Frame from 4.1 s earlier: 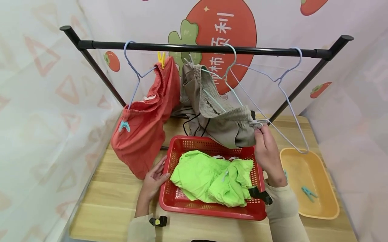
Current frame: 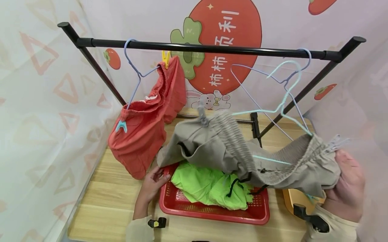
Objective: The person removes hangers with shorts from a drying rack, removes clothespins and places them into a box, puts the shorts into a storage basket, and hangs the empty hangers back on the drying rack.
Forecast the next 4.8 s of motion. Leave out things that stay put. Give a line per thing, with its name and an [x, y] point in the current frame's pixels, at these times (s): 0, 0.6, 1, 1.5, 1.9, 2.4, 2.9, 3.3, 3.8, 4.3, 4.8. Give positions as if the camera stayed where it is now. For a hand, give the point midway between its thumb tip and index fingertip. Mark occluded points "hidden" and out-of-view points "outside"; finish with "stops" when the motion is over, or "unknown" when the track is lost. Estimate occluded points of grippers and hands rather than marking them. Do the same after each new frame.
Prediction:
gray shorts: [246, 156] [234, 168] [231, 169] [230, 170] [229, 171] [226, 170] stops
mint green hanger: [276, 121] [241, 139] [234, 147] [232, 151] [231, 155] [225, 152] [226, 154] stops
gray clothespin: [335, 144] [304, 155] [293, 157] [288, 159] [287, 160] [275, 157] [275, 160] [275, 160] [277, 161] [281, 161] [304, 167]
gray clothespin: [202, 116] [185, 134] [182, 144] [178, 152] [177, 161] stops
left hand: [167, 170] [168, 169] [163, 163] [169, 161] [170, 167] [167, 164] [168, 165] stops
right hand: [338, 153] [306, 163] [296, 165] [291, 165] [289, 166] [281, 162] [282, 158] [283, 161] [284, 161] [290, 162] [312, 168]

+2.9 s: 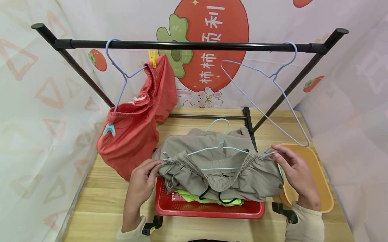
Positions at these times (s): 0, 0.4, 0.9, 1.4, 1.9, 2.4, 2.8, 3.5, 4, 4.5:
gray clothespin: [266, 155] [266, 155] [267, 156] [271, 156] [295, 160] [290, 165] stops
right hand: [275, 152] [275, 155] [276, 155] [282, 155] [303, 160] [303, 165] [276, 165] [189, 175] [167, 166] [165, 165]

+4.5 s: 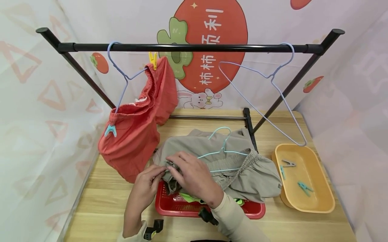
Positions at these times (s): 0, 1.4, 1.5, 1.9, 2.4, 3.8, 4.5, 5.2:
mint green hanger: [222, 156] [223, 156] [223, 156] [222, 154] [219, 155] [216, 156] [213, 157] [211, 156]
gray clothespin: [170, 164] [175, 163] [175, 163] [190, 164] [278, 163] hidden hidden hidden
left hand: [165, 172] [165, 172] [166, 172] [165, 171] [164, 171] [164, 172] [175, 167] [171, 165]
right hand: [166, 164] [171, 163] [171, 162] [187, 166] [279, 163] [270, 167] [272, 163] [281, 164]

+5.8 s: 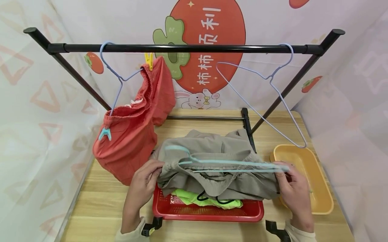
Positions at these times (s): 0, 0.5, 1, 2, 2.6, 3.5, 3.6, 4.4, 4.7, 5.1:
mint green hanger: [205, 163] [207, 170] [207, 164] [238, 162] [262, 114] [227, 91] [226, 91] [226, 99] stops
left hand: [163, 169] [163, 170] [166, 169] [166, 170] [172, 175] [179, 177] [178, 178] [154, 163] [159, 153] [163, 146]
right hand: [274, 168] [232, 172] [264, 172] [302, 174] [300, 160] [269, 130] [267, 131] [262, 156] [259, 159] [254, 157]

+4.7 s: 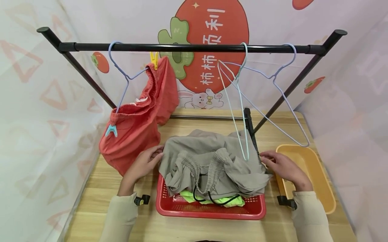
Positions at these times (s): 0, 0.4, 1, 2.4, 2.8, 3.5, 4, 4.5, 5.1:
gray shorts: [212, 167] [213, 165] [214, 164] [214, 180] [211, 179] [209, 176] stops
left hand: [163, 151] [167, 144] [166, 146] [183, 192] [185, 180] [185, 176] [187, 169] [167, 159] [107, 140]
right hand: [262, 158] [256, 156] [257, 152] [240, 198] [237, 185] [230, 175] [235, 170] [249, 167] [252, 163]

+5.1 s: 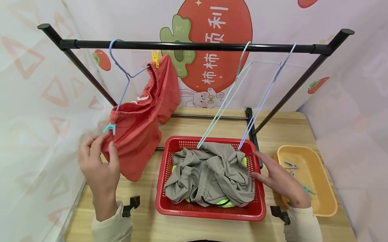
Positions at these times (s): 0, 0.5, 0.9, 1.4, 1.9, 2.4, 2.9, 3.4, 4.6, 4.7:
red shorts: [137, 122] [141, 119] [148, 119] [154, 121] [162, 122] [162, 122] [153, 132] [146, 152] [178, 168] [183, 168]
blue hanger: [129, 79] [130, 79] [133, 78] [137, 79] [141, 81] [136, 79] [122, 95] [128, 116] [160, 142] [170, 141]
turquoise clothespin: [110, 128] [105, 123] [113, 125] [124, 129] [122, 131] [109, 128] [93, 141] [82, 149] [112, 150] [119, 149]
yellow clothespin: [156, 58] [165, 59] [163, 57] [164, 56] [176, 58] [181, 59] [171, 72] [183, 103] [224, 152] [231, 153]
left hand: [107, 139] [101, 132] [108, 133] [122, 139] [120, 141] [105, 137] [89, 147] [76, 152] [111, 149] [117, 149]

